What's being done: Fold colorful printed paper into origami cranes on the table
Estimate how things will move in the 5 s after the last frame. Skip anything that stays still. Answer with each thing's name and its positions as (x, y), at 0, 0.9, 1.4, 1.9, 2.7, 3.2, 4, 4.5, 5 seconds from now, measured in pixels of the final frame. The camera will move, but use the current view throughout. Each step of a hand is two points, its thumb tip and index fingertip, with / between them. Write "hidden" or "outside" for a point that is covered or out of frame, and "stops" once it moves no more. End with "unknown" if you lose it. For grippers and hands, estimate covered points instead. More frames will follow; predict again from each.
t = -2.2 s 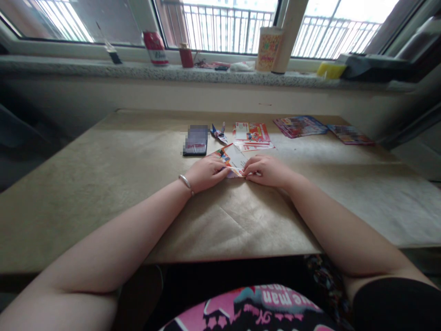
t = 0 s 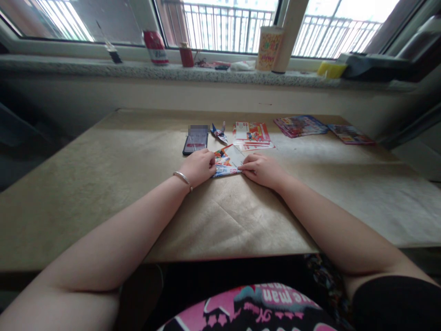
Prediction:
partly folded colorful printed paper: (228, 162) (232, 159) stops
left hand: (214, 166)/(213, 166) (224, 169)/(222, 170) (231, 174)/(231, 166) (235, 179)/(238, 167) (237, 180)/(241, 167) (237, 180)/(241, 167) (237, 181)/(240, 166) (237, 183)/(242, 170) (228, 179)/(233, 172)
right hand: (243, 171)/(238, 171) (246, 170)/(243, 170) (246, 170)/(243, 170) (256, 170)/(249, 172) (262, 170)/(252, 172) (270, 170)/(261, 174) (256, 169)/(247, 173) stops

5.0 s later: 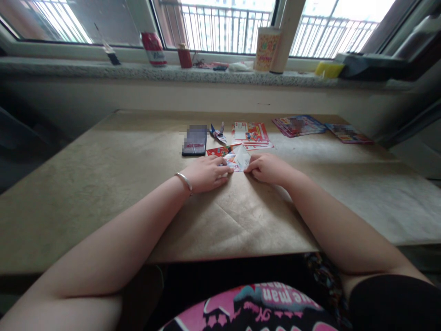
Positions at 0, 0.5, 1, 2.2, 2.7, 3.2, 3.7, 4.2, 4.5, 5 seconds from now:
left hand: (227, 179)/(232, 172) (216, 172)/(211, 176) (221, 170)/(218, 169) (227, 170)/(223, 169) (233, 169)/(226, 170) (232, 169)/(226, 171) (229, 167)/(225, 169) (229, 167)/(225, 169) (231, 168)/(227, 170) (227, 168)/(222, 169)
right hand: (253, 171)/(244, 174) (254, 171)/(245, 175) (248, 171)/(246, 173) (239, 170)/(237, 171) (239, 168)/(237, 170) (247, 169)/(245, 170) (259, 165)/(257, 165) (267, 162)/(264, 162) (244, 170)/(246, 170) (259, 173)/(261, 174)

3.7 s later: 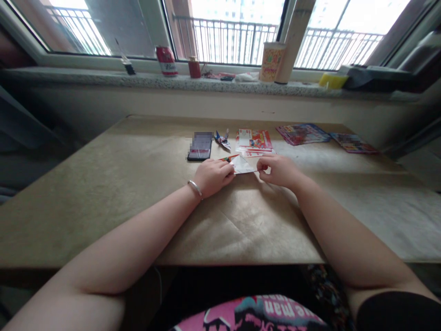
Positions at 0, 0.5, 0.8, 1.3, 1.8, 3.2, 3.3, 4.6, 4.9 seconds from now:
partly folded colorful printed paper: (240, 165) (240, 165) (241, 165) (244, 169) (243, 167) (242, 168) (244, 168) (253, 168) (254, 168)
left hand: (233, 174)/(229, 175) (233, 173)/(229, 175) (235, 175)/(231, 176) (231, 174)/(226, 175) (233, 181)/(238, 176) (231, 184)/(232, 176) (230, 182)/(232, 176) (238, 186)/(243, 174) (239, 187)/(243, 175)
right hand: (262, 172)/(260, 172) (270, 170)/(267, 169) (248, 177)/(249, 177) (262, 180)/(264, 181) (249, 174)/(244, 174) (256, 185)/(248, 176) (257, 185)/(248, 176) (260, 172)/(261, 176) (262, 173)/(262, 174)

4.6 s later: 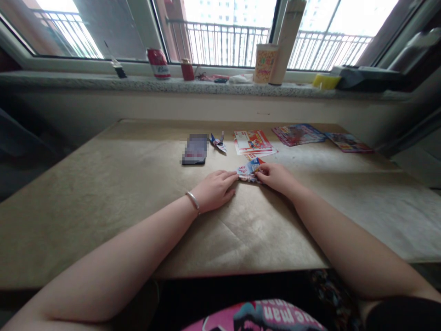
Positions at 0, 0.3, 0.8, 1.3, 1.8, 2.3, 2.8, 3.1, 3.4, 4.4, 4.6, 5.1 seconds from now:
partly folded colorful printed paper: (249, 171) (251, 171) (247, 173) (249, 171) (249, 171) (248, 172) (247, 172) (246, 173) (246, 173) (246, 172) (247, 173) (241, 166)
left hand: (234, 191)/(239, 177) (235, 191)/(239, 178) (238, 196)/(244, 179) (238, 193)/(242, 181) (237, 189)/(239, 182) (237, 189)/(238, 183) (233, 188)/(233, 186) (232, 187)/(234, 183) (234, 188)/(238, 183) (228, 183)/(227, 182) (234, 191)/(240, 182) (235, 191)/(237, 187)
right hand: (256, 175)/(257, 179) (258, 175)/(258, 177) (250, 176)/(248, 175) (248, 175)/(249, 176) (247, 175)/(249, 175) (247, 174)/(249, 175) (247, 175)/(249, 176) (245, 176)/(249, 175) (246, 175)/(250, 176) (245, 175)/(249, 176) (243, 178)/(245, 175) (245, 176)/(241, 178)

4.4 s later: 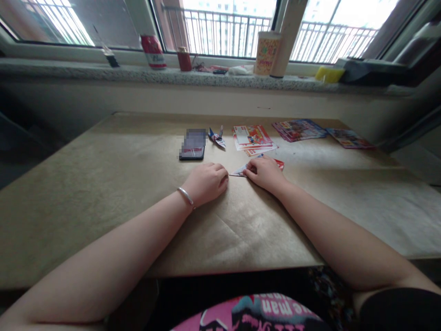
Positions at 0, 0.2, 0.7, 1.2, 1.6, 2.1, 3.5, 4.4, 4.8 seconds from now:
left hand: (227, 180)/(225, 178) (234, 187)/(239, 178) (234, 187)/(237, 183) (234, 190)/(240, 181) (233, 191)/(240, 182) (233, 190)/(240, 182) (232, 181)/(231, 179) (226, 174)/(224, 176) (227, 174)/(225, 176)
right hand: (245, 172)/(249, 172) (242, 174)/(245, 171) (245, 172)/(240, 174) (248, 173)/(242, 175) (247, 177)/(240, 178) (258, 168)/(253, 169) (244, 173)/(245, 175) (259, 168)/(257, 169) (262, 166)/(261, 167)

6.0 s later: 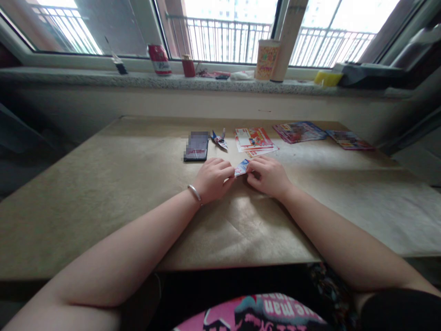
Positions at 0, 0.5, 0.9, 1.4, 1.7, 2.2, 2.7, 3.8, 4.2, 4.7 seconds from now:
partly folded colorful printed paper: (243, 167) (246, 167) (243, 170) (240, 180) (242, 182) (242, 180) (244, 181) (246, 173) stops
left hand: (234, 177)/(230, 180) (234, 178)/(228, 181) (239, 190)/(236, 188) (232, 182)/(236, 167) (236, 189)/(237, 168) (235, 188)/(234, 165) (237, 185)/(232, 160) (229, 175)/(230, 159) (229, 174)/(232, 160) (229, 169)/(232, 171)
right hand: (250, 174)/(248, 176) (264, 169)/(262, 169) (262, 171)/(257, 172) (259, 171)/(254, 175) (255, 172)/(249, 172) (258, 163)/(251, 168) (253, 177)/(256, 177) (258, 174)/(255, 170) (255, 175)/(254, 168) (250, 188)/(252, 167)

